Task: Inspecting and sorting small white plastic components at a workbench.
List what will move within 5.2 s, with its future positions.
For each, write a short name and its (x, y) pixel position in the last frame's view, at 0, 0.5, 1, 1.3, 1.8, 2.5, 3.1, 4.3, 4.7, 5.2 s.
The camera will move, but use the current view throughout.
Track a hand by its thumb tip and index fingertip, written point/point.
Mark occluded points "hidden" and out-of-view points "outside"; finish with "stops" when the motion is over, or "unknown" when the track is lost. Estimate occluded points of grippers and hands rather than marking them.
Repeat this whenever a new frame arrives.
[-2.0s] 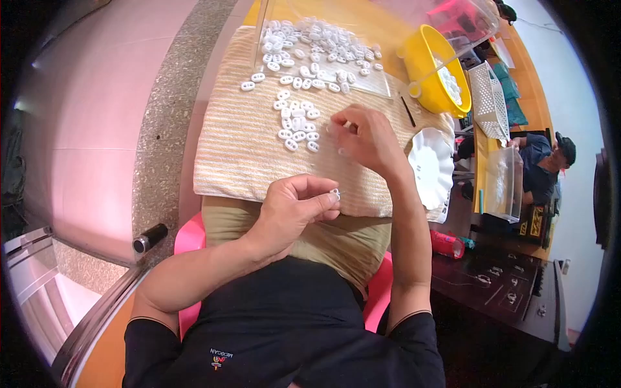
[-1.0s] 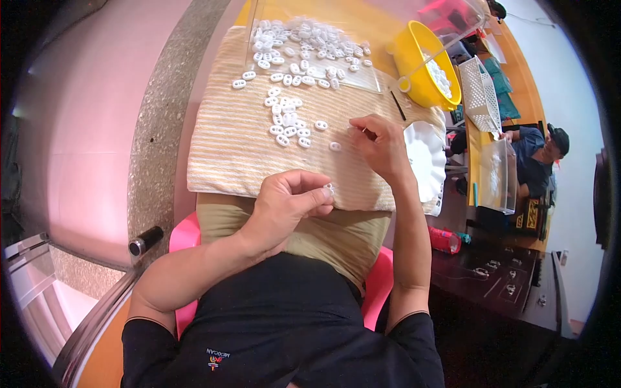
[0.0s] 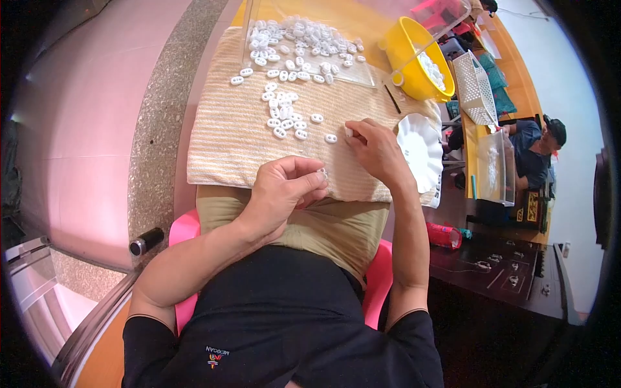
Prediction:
small white plastic insert: (323, 173) (320, 171) (320, 173) (321, 173) hidden hidden (322, 176) (325, 178) (330, 176) (332, 183)
white oval two-hole housing: (348, 131) (341, 163) (332, 170) (332, 170) (333, 171) (335, 171) (329, 174) (330, 178) (335, 176) (337, 184)
right hand: (353, 139)/(351, 126) (345, 174)/(341, 159) (339, 178)/(330, 162) (339, 178)/(330, 162) (339, 179)/(331, 163) (340, 178)/(330, 162) (338, 183)/(328, 167) (333, 185)/(327, 172) (337, 185)/(329, 168) (341, 192)/(332, 179)

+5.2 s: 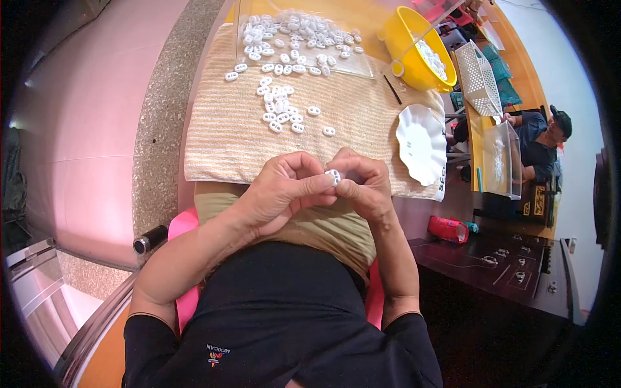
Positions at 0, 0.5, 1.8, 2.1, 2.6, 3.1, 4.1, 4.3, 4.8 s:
small white plastic insert: hidden hidden hidden hidden hidden hidden (332, 81) (320, 143) (323, 162)
left hand: (328, 178)/(325, 177) (329, 178)/(326, 177) (326, 175)/(324, 172) (328, 178)/(326, 176) (328, 177)/(327, 175) (332, 181)/(330, 179) (324, 172)/(323, 166) (313, 156)/(312, 148) (317, 166)/(320, 161)
right hand: (338, 185)/(329, 173) (334, 184)/(329, 171) (412, 107)/(411, 102) (400, 132)/(399, 125) (334, 112)/(333, 102) (332, 51)/(329, 46) (336, 82)/(331, 82) (330, 137)/(324, 129) (329, 169)/(332, 161)

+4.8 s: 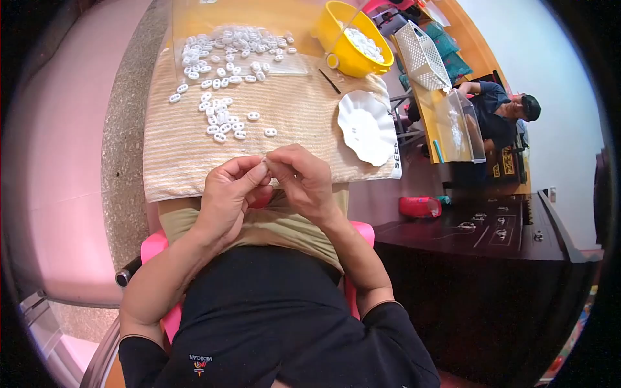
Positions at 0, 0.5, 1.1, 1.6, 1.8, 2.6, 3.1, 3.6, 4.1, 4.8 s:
small white plastic insert: (266, 161) (271, 172) (278, 181) (278, 182) (277, 182) (278, 177) stops
left hand: (261, 166)/(264, 160) (271, 174)/(270, 169) (280, 185)/(280, 178) (279, 185)/(278, 179) (278, 186)/(278, 178) (275, 181)/(277, 174) (274, 180)/(277, 174) unknown
right hand: (272, 166)/(273, 158) (279, 173)/(272, 168) (358, 138)/(361, 133) (362, 136)/(363, 133) (362, 140)/(364, 137) (293, 176)/(290, 171) (287, 178)/(284, 175) (287, 180)/(285, 177) (285, 181)/(282, 180) (281, 176)/(275, 179)

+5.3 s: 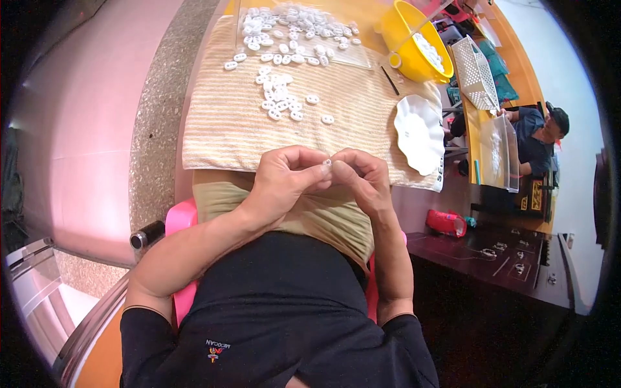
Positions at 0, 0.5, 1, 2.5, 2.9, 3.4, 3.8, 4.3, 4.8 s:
small white plastic insert: (327, 163) (326, 165) (325, 166) (323, 151) (321, 149) (317, 147) (314, 147) stops
white oval two-hole housing: (296, 115) (296, 115) (296, 115) hidden hidden hidden hidden (330, 143) (327, 148)
tiny metal spring: hidden hidden hidden (329, 150) (328, 147) (324, 145) (321, 145) (317, 147) (318, 150)
left hand: (326, 166)/(328, 160) (328, 169)/(329, 162) (326, 170)/(328, 163) (318, 155)/(320, 146) (316, 154)/(318, 145) (315, 150)/(314, 145) (311, 151)/(311, 143) stops
right hand: (338, 164)/(329, 165) (334, 164)/(329, 170) (332, 163)/(326, 171) (300, 123)/(306, 116) (330, 123)/(326, 121) (330, 128)/(327, 126) (336, 138)/(330, 126) (333, 153)/(329, 136) (329, 157)/(323, 144)

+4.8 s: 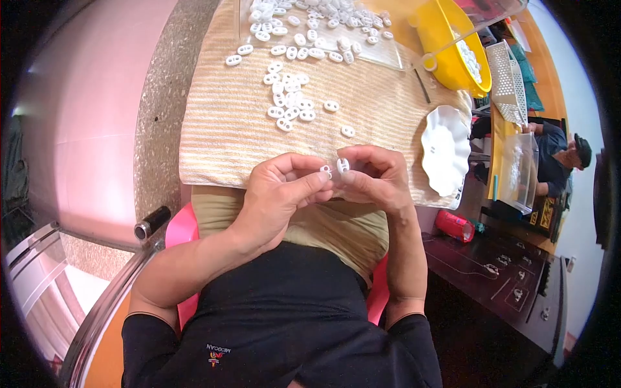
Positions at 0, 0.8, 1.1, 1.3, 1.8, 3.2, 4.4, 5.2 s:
white oval two-hole housing: (343, 166) (344, 167) (365, 141) (369, 120) (345, 74) stops
white oval two-hole housing: (347, 131) (347, 131) (347, 131) (347, 131) (345, 132) (352, 145) (353, 158) (349, 161)
right hand: (344, 176)/(339, 157) (343, 175)/(341, 157) (364, 148)/(362, 133) (369, 127)/(369, 110) (352, 136)/(354, 129) (358, 151)/(354, 135) (354, 165)/(348, 150) (348, 171)/(344, 150)

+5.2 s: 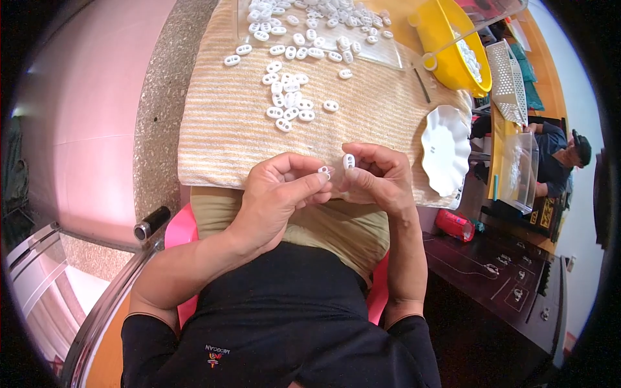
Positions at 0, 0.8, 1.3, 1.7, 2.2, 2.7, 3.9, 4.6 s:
small white plastic insert: (324, 173) (325, 174) (326, 174) (327, 175) (328, 177) (331, 179) (339, 188) hidden
white oval two-hole housing: (349, 162) (342, 169) (338, 172) (336, 174) (336, 178) (338, 179) (344, 190) (355, 177)
left hand: (323, 174)/(322, 166) (323, 177)/(325, 167) (323, 178)/(325, 170) (325, 179)/(326, 170) (326, 182)/(328, 174) (328, 181)/(332, 176) (334, 190)/(328, 188) (335, 184)/(330, 179)
right hand: (348, 171)/(344, 150) (343, 178)/(336, 160) (339, 183)/(333, 160) (339, 185)/(332, 164) (339, 188)/(332, 164) (340, 186)/(332, 167) (341, 205)/(337, 180) (353, 185)/(352, 177)

